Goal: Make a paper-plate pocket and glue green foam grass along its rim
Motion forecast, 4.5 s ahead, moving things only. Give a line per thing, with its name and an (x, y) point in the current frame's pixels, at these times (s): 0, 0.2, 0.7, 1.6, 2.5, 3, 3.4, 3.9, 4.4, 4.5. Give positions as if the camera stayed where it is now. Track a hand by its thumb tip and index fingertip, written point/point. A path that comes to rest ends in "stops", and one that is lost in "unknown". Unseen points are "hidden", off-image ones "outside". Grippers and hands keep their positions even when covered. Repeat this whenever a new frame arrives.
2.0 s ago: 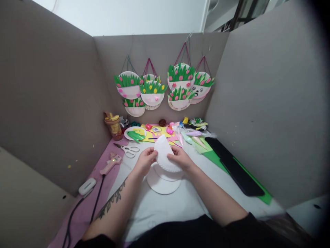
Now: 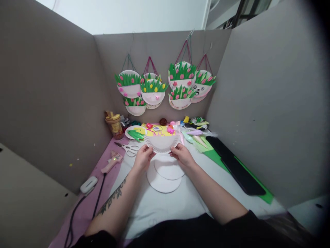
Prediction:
white half paper plate: (162, 143) (162, 142) (162, 142) (165, 146) (178, 136) (168, 148) (170, 162) (179, 133) (191, 125) (191, 125)
white half paper plate: (168, 171) (168, 171) (168, 171) (168, 171) (168, 171) (172, 170) (153, 147) (165, 170) stops
left hand: (155, 148)/(153, 146) (157, 149)/(154, 146) (158, 150)/(155, 148) (160, 153)/(158, 153) (155, 150)/(155, 151) (170, 182)/(175, 159) (150, 145)/(151, 144) (154, 152)/(151, 146) (152, 167)/(149, 160) (152, 167)/(149, 161)
right hand: (170, 148)/(170, 146) (170, 148)/(171, 147) (172, 146)/(173, 149) (176, 144)/(179, 148) (190, 139)/(191, 141) (178, 149)/(180, 150) (178, 151)/(178, 152) (181, 143)/(183, 146) (179, 132)/(180, 136) (171, 154)/(171, 149)

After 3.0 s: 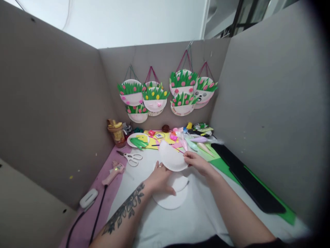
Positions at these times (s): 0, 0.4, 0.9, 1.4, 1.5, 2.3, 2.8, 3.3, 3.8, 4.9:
white half paper plate: (172, 158) (175, 173) (183, 142) (195, 132) stops
white half paper plate: (178, 183) (156, 158) (170, 182) (170, 182) (169, 182) (173, 171) (180, 150) (175, 154) (169, 168) (165, 159)
whole white paper plate: (170, 196) (170, 196) (170, 196) (170, 196) (170, 196) (164, 159) (163, 163) (165, 170) (167, 179) (164, 150)
left hand: (176, 195)/(179, 169) (153, 155)/(154, 153) (157, 161)/(154, 155) (156, 178)/(152, 169) (156, 177)/(152, 170) (155, 164)/(155, 162) (153, 163)/(155, 162) (153, 162)/(152, 160) (157, 168)/(155, 160) (150, 155)/(149, 151)
right hand: (183, 158)/(185, 159) (182, 159)/(183, 160) (186, 151)/(188, 154) (183, 139)/(185, 143) (175, 163)/(175, 158) (179, 156)/(182, 153) (186, 158)/(187, 157) (184, 158)/(183, 157) (178, 162)/(176, 164) (178, 156)/(179, 155)

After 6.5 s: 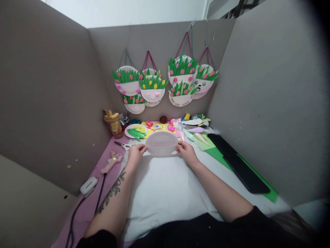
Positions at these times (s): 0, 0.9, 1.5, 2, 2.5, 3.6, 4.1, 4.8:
white half paper plate: (161, 149) (162, 150) (161, 148) (164, 144) (164, 141) (170, 134) (170, 134) (174, 128)
whole white paper plate: (161, 141) (162, 141) (161, 139) (163, 133) (165, 146) (170, 138) (170, 138) (174, 132)
left hand: (147, 148)/(147, 150) (146, 148)/(146, 152) (146, 144)/(147, 145) (152, 145)/(154, 146) (154, 152)/(158, 146) (166, 142)/(170, 138) (167, 141)/(170, 138) (156, 136)/(158, 130)
right hand: (177, 146)/(174, 145) (177, 145)/(174, 147) (176, 145)/(175, 149) (175, 145)/(174, 147) (175, 145)/(173, 144) (175, 138)/(172, 136) (174, 137)/(175, 137) (197, 127)/(195, 128)

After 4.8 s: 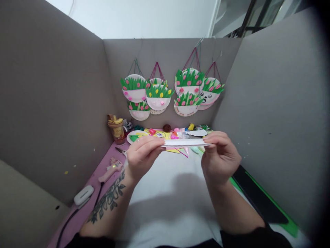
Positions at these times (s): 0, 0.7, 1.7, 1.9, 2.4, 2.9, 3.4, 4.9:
white half paper plate: (183, 142) (180, 140) (177, 143) (179, 144) (176, 141) (172, 137) (167, 143) (173, 140)
whole white paper plate: (183, 146) (179, 145) (177, 149) (179, 150) (179, 147) (174, 147) (173, 155) (161, 179)
left hand: (163, 148)/(166, 143) (162, 149)/(165, 145) (166, 151)/(170, 150) (170, 152)/(175, 150) (159, 147)/(161, 147) (157, 135)/(157, 135) (158, 137)/(156, 138) (150, 170)/(152, 161)
right hand: (209, 143)/(206, 144) (206, 137)/(203, 137) (192, 147)/(191, 147) (189, 147)/(188, 148) (194, 144)/(193, 143) (187, 136)/(186, 137) (182, 136)/(182, 137) (169, 153)/(169, 148)

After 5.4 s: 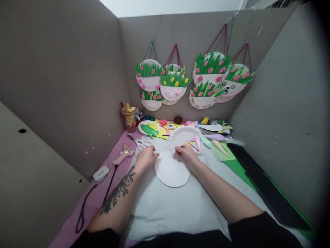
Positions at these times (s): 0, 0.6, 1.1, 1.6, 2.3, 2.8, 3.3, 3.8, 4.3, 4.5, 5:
white half paper plate: (183, 136) (172, 142) (172, 143) (170, 163) (167, 156) (169, 159) (166, 169) (178, 143) (174, 145) (171, 143) (170, 142)
pink hot glue gun: (124, 154) (129, 151) (127, 151) (175, 137) (204, 150) (193, 150) (199, 148) (205, 147) (203, 147) (202, 147) (198, 149)
left hand: (158, 155)/(156, 151) (132, 151)/(130, 150) (127, 154)/(124, 150) (170, 148)/(164, 149) (162, 153)/(160, 147) (166, 155)/(164, 143) (170, 156)/(173, 154) (151, 130)/(152, 132) (171, 146)/(168, 148) (167, 142)/(165, 147) (163, 139)/(161, 144)
right hand: (174, 148)/(176, 152) (173, 152)/(174, 151) (174, 152)/(173, 148) (173, 163)/(170, 149) (189, 151)/(190, 147) (180, 154)/(182, 152) (185, 154)/(188, 150) (192, 149)/(196, 147) (188, 149)/(192, 147) (187, 150)/(192, 147) (184, 152)/(187, 149)

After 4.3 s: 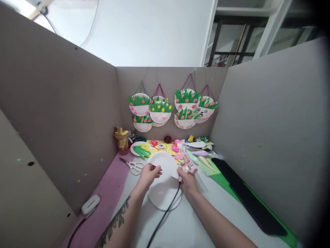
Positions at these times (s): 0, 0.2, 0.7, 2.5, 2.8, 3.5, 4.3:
white half paper plate: (165, 165) (162, 163) (162, 163) (165, 189) (165, 189) (164, 189) (164, 186)
pink hot glue gun: (188, 165) (187, 165) (184, 167) hidden hidden (181, 178) hidden
left hand: (162, 166)/(160, 169) (159, 163)/(157, 167) (155, 160)/(154, 165) (164, 171)/(158, 179) (164, 171)/(159, 179) (163, 170)/(158, 178) (160, 168)/(156, 176)

